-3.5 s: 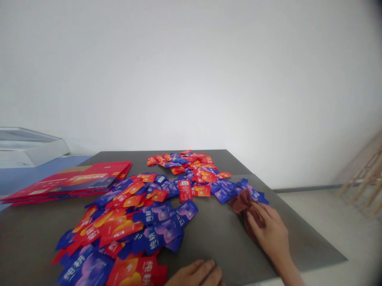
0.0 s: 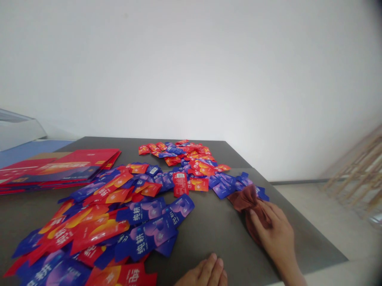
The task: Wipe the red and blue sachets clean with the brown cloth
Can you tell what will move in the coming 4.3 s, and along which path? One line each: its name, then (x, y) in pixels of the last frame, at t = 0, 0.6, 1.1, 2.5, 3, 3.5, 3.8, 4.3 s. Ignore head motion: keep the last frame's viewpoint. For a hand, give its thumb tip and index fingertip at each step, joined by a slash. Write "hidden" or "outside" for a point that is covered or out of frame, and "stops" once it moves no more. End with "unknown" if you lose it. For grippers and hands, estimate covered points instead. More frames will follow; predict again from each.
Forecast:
red sachet: hidden hidden hidden hidden hidden (195, 183) (205, 232) (207, 235)

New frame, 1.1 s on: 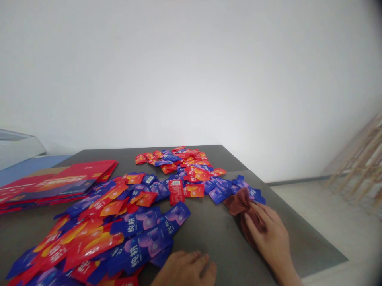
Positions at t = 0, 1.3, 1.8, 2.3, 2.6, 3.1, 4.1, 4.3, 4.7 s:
brown cloth: (243, 207) (240, 205) (239, 205) (240, 205) (240, 205) (242, 206) (239, 210) (239, 210) (238, 219)
red sachet: hidden hidden hidden (190, 190) (203, 240) (205, 242) (207, 241) stops
left hand: (211, 267)/(215, 255) (176, 170)/(174, 165) (177, 170)/(175, 164) (193, 179)/(190, 172) (210, 222)/(207, 213) (217, 227)/(215, 219) outside stops
right hand: (246, 216)/(249, 204) (243, 215)/(244, 204) (243, 215)/(244, 203) (243, 213)/(244, 203) (245, 214)/(245, 203) (246, 214)/(246, 204) (240, 227)/(240, 208) (243, 226)/(240, 210) (246, 235)/(236, 215)

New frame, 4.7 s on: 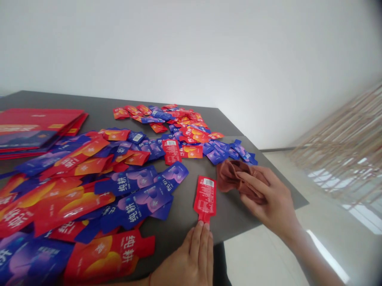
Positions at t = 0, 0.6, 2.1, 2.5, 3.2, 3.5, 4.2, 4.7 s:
brown cloth: (238, 178) (205, 197) (205, 195) (207, 185) (209, 174) (227, 162) (225, 166) (225, 166)
right hand: (243, 191)/(237, 175) (215, 217)/(201, 202) (221, 213)/(200, 201) (219, 200)/(201, 187) (217, 185)/(204, 175) (232, 171)/(229, 158) (229, 176)/(230, 162) (229, 175)/(230, 162)

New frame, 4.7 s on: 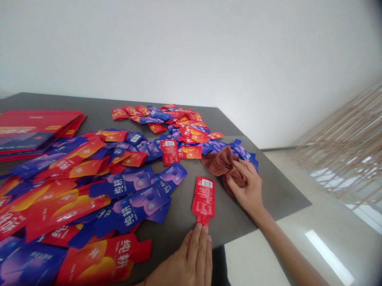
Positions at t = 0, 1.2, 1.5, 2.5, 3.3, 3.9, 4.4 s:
left hand: (204, 263)/(210, 241) (211, 258)/(215, 218) (213, 258)/(212, 217) (203, 240)/(201, 215) (196, 231)/(199, 214) (201, 236)/(203, 217) (206, 251)/(209, 227)

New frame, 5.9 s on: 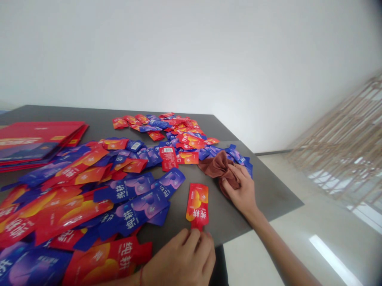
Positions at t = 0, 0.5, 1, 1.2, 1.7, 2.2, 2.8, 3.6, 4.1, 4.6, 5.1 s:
brown cloth: (220, 168) (220, 168) (220, 168) (220, 168) (220, 169) (220, 169) (220, 169) (197, 206) (201, 181) (198, 201) (198, 194)
left hand: (209, 261)/(211, 242) (206, 265)/(211, 243) (202, 258)/(204, 237) stops
right hand: (224, 179)/(224, 166) (224, 179)/(225, 166) (224, 179)/(225, 166) (224, 179)/(225, 166) (223, 179)/(225, 167) (224, 179)/(225, 167) (223, 179)/(224, 167) (209, 225)/(196, 213) (211, 195)/(200, 184) (211, 221)/(197, 207) (210, 211)/(197, 200)

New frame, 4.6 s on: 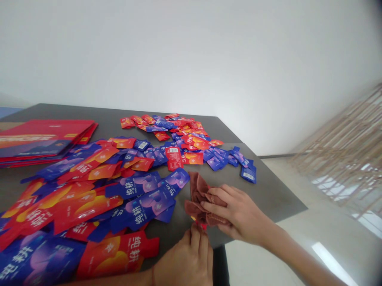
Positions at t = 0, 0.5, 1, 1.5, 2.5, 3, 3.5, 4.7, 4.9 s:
brown cloth: (203, 201) (203, 194) (204, 182) (217, 169) (230, 169) (227, 167) (230, 169) stops
red sachet: (202, 206) (202, 206) (202, 206) (203, 204) (202, 202) (201, 195) (215, 214) stops
left hand: (211, 259)/(208, 238) (211, 259)/(208, 237) (211, 261)/(208, 239) (210, 258)/(209, 237) (197, 226)/(203, 211) (208, 211)/(200, 196) (200, 224)/(212, 206) (216, 224)/(229, 218) (205, 224)/(232, 226)
right hand: (215, 221)/(202, 206) (214, 211)/(202, 199) (215, 196)/(203, 185) (225, 177)/(218, 164) (230, 180)/(227, 169) (228, 180)/(225, 168) (233, 181)/(229, 168) stops

